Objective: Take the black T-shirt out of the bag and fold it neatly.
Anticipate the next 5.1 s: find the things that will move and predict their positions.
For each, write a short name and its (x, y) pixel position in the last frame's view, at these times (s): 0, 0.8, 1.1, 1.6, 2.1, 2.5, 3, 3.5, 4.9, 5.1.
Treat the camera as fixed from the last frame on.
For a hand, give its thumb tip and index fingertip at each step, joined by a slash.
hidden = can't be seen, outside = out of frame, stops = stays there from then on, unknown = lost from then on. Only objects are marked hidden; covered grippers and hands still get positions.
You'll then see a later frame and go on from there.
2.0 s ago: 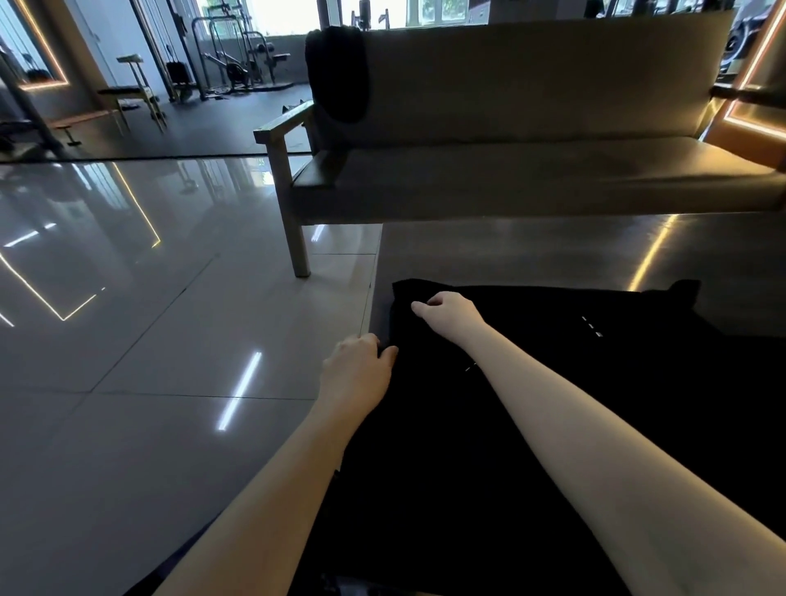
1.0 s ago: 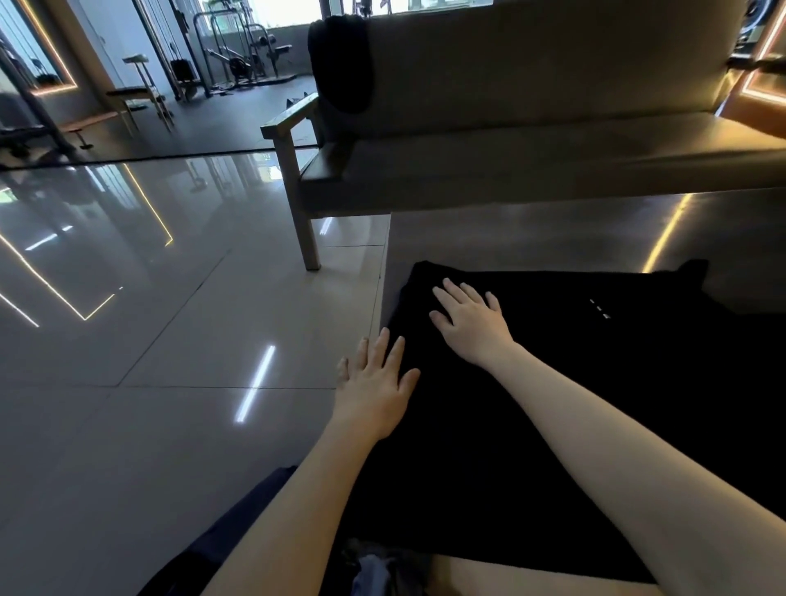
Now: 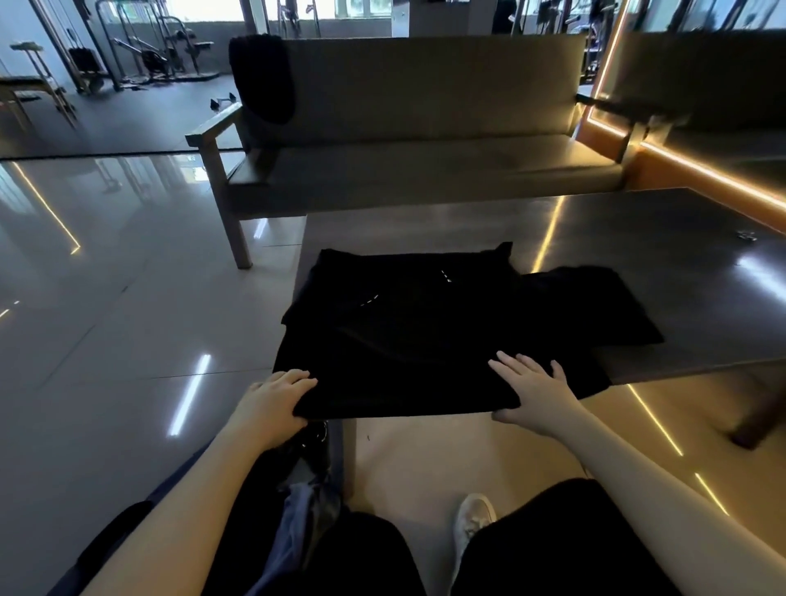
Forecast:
black T-shirt: (415, 334) (425, 332) (427, 333) (428, 336) (422, 321) (407, 307) (403, 305) (399, 307) (404, 302) (406, 302)
left hand: (311, 414)/(318, 369) (289, 399)/(302, 376) (287, 399)/(301, 380) (276, 402)/(290, 406) (261, 326)/(259, 337) (266, 284)/(264, 297) (281, 265)/(279, 278) (295, 256)/(289, 266) (293, 325)/(278, 341) (293, 329)/(278, 335)
right hand: (487, 409)/(489, 354) (584, 404)/(577, 351) (594, 404)/(580, 364) (604, 389)/(591, 374) (599, 300)/(593, 295) (553, 247)/(553, 248) (521, 242)/(523, 241) (510, 262)/(517, 250) (428, 315)/(434, 298) (430, 321)/(434, 303)

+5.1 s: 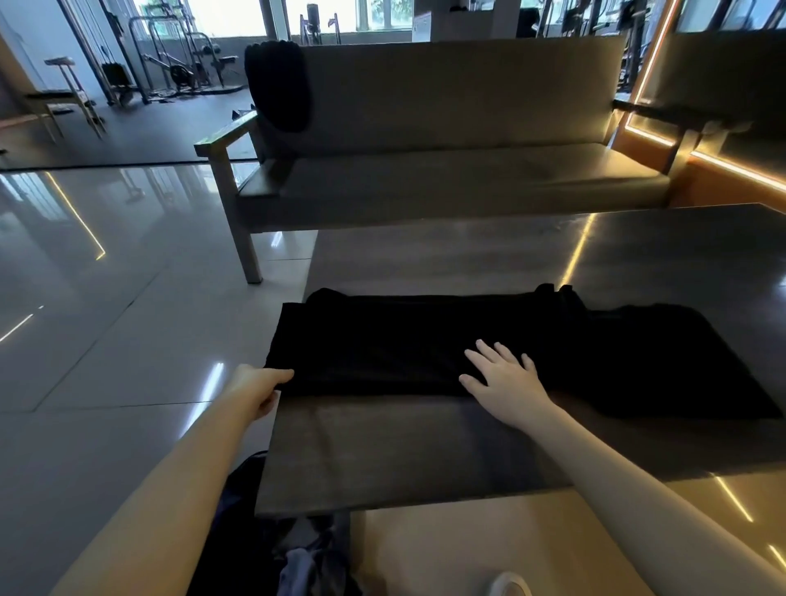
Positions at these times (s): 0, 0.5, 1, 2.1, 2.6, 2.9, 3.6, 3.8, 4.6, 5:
black T-shirt: (430, 345) (447, 347) (458, 357) (460, 348) (462, 349) (462, 350) (451, 361) (458, 361) (450, 364) (449, 360)
left hand: (292, 375)/(275, 380) (355, 319)/(354, 304) (404, 379)/(408, 357) (394, 379)/(390, 346) (417, 381)/(412, 355) (383, 369)/(345, 351) (379, 331)/(391, 303) (446, 355)/(450, 320) (446, 390)/(441, 358) (425, 382)/(387, 349)
right hand: (461, 372)/(465, 346) (460, 346)/(452, 356) (418, 330)/(429, 322) (385, 326)/(386, 303) (544, 335)/(557, 315) (543, 355)/(557, 337) (486, 376)/(494, 356) (489, 377)/(495, 354) (430, 331)/(424, 310) (445, 350)/(448, 329)

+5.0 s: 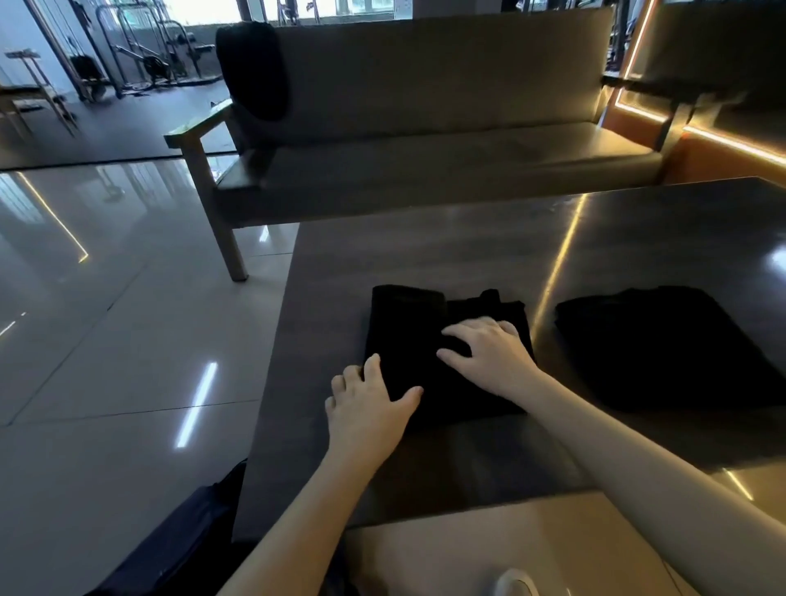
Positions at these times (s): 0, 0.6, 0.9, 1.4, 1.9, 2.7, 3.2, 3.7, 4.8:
black T-shirt: (442, 356) (451, 350) (457, 360) (435, 364) (394, 368) (389, 367) (399, 379) (387, 388) (407, 387)
left hand: (417, 383)/(375, 348) (468, 391)/(441, 349) (396, 317)/(395, 319) (329, 388)/(303, 358) (384, 376)/(389, 351) (389, 354)/(373, 327) (359, 396)/(338, 371) (345, 376)/(357, 391) (357, 370)/(335, 386)
right hand: (438, 345)/(440, 323) (492, 350)/(521, 330) (499, 358)/(514, 348) (529, 346)/(548, 324) (419, 362)/(412, 310) (411, 356)/(418, 325) (451, 369)/(467, 368) (403, 356)/(387, 339) (450, 390)/(450, 350)

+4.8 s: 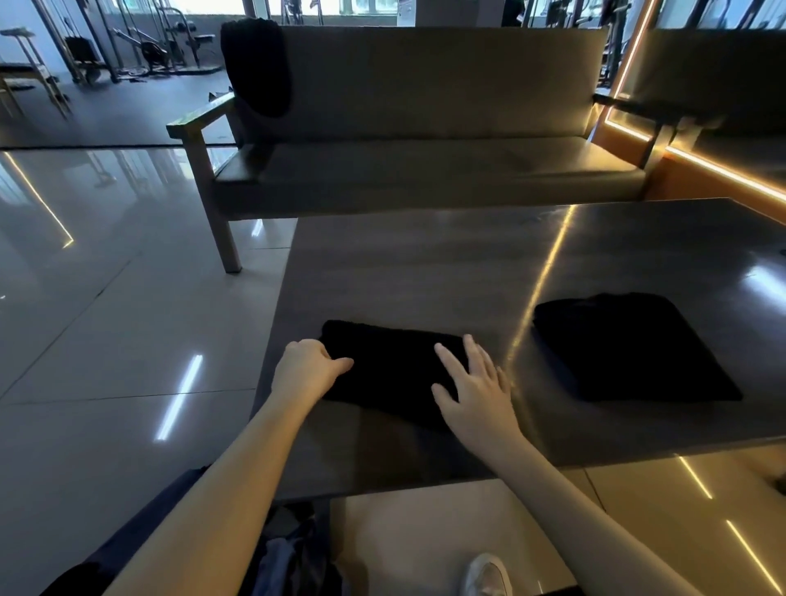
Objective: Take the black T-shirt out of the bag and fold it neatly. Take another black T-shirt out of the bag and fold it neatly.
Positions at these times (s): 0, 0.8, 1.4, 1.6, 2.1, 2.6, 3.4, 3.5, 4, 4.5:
black T-shirt: (395, 371) (396, 361) (619, 324) (641, 326) (647, 341) (627, 348) (610, 348) stops
left hand: (349, 357)/(328, 371) (347, 367)/(331, 361) (562, 328)/(543, 315) (587, 333)/(567, 318) (619, 333)/(607, 281) (612, 346)/(585, 311) (430, 338)/(421, 319) (379, 357)/(371, 338) (121, 526)/(128, 503) outside
right hand: (434, 377)/(436, 341) (445, 354)/(460, 343) (695, 301)/(701, 298) (710, 302)/(716, 297) (699, 332)/(702, 286) (635, 327)/(635, 302) (513, 316)/(502, 310) (461, 337)/(450, 331) (224, 478)/(218, 477) outside

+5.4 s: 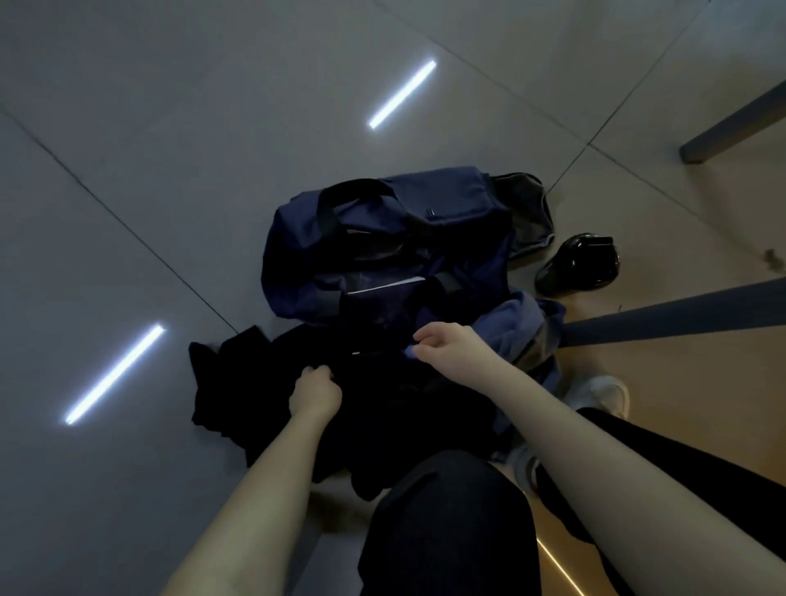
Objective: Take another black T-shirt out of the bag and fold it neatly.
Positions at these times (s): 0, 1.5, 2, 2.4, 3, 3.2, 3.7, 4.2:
left hand: (324, 384)/(330, 379) (457, 202)/(458, 184) unknown

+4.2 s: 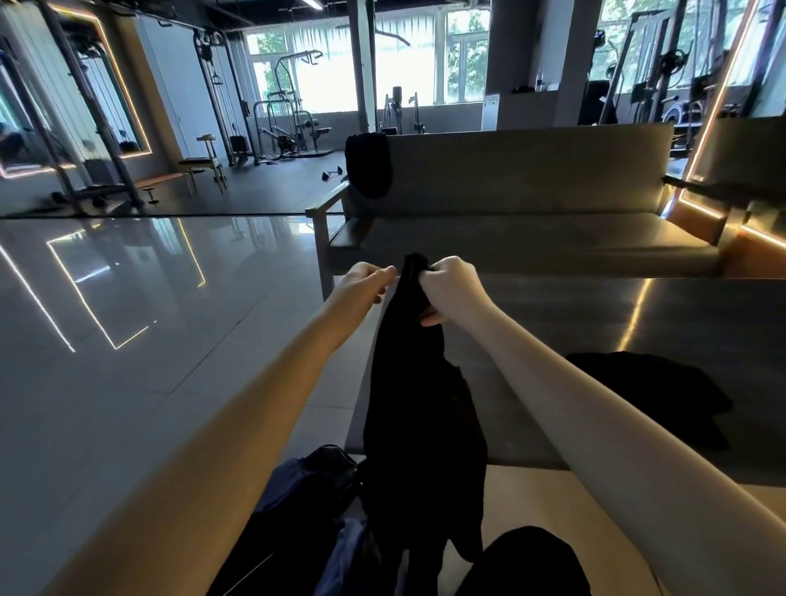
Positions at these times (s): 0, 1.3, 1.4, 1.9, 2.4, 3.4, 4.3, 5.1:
black T-shirt with white sleeve stripes: (420, 424) (407, 428) (404, 432) (432, 416) (463, 410) (480, 367) (464, 394) (458, 391)
left hand: (396, 268)/(393, 278) (370, 310)/(366, 323) (345, 348)/(348, 332) (315, 273)/(313, 283) (344, 279)/(354, 297) (392, 272)/(379, 249) (411, 315)/(399, 309) (412, 321)/(402, 310)
right hand: (415, 267)/(417, 296) (495, 291)/(483, 281) (520, 297)/(502, 291) (542, 313)/(551, 302) (612, 289)/(602, 294) (557, 272)/(578, 238) (507, 332)/(527, 317) (507, 326)/(521, 313)

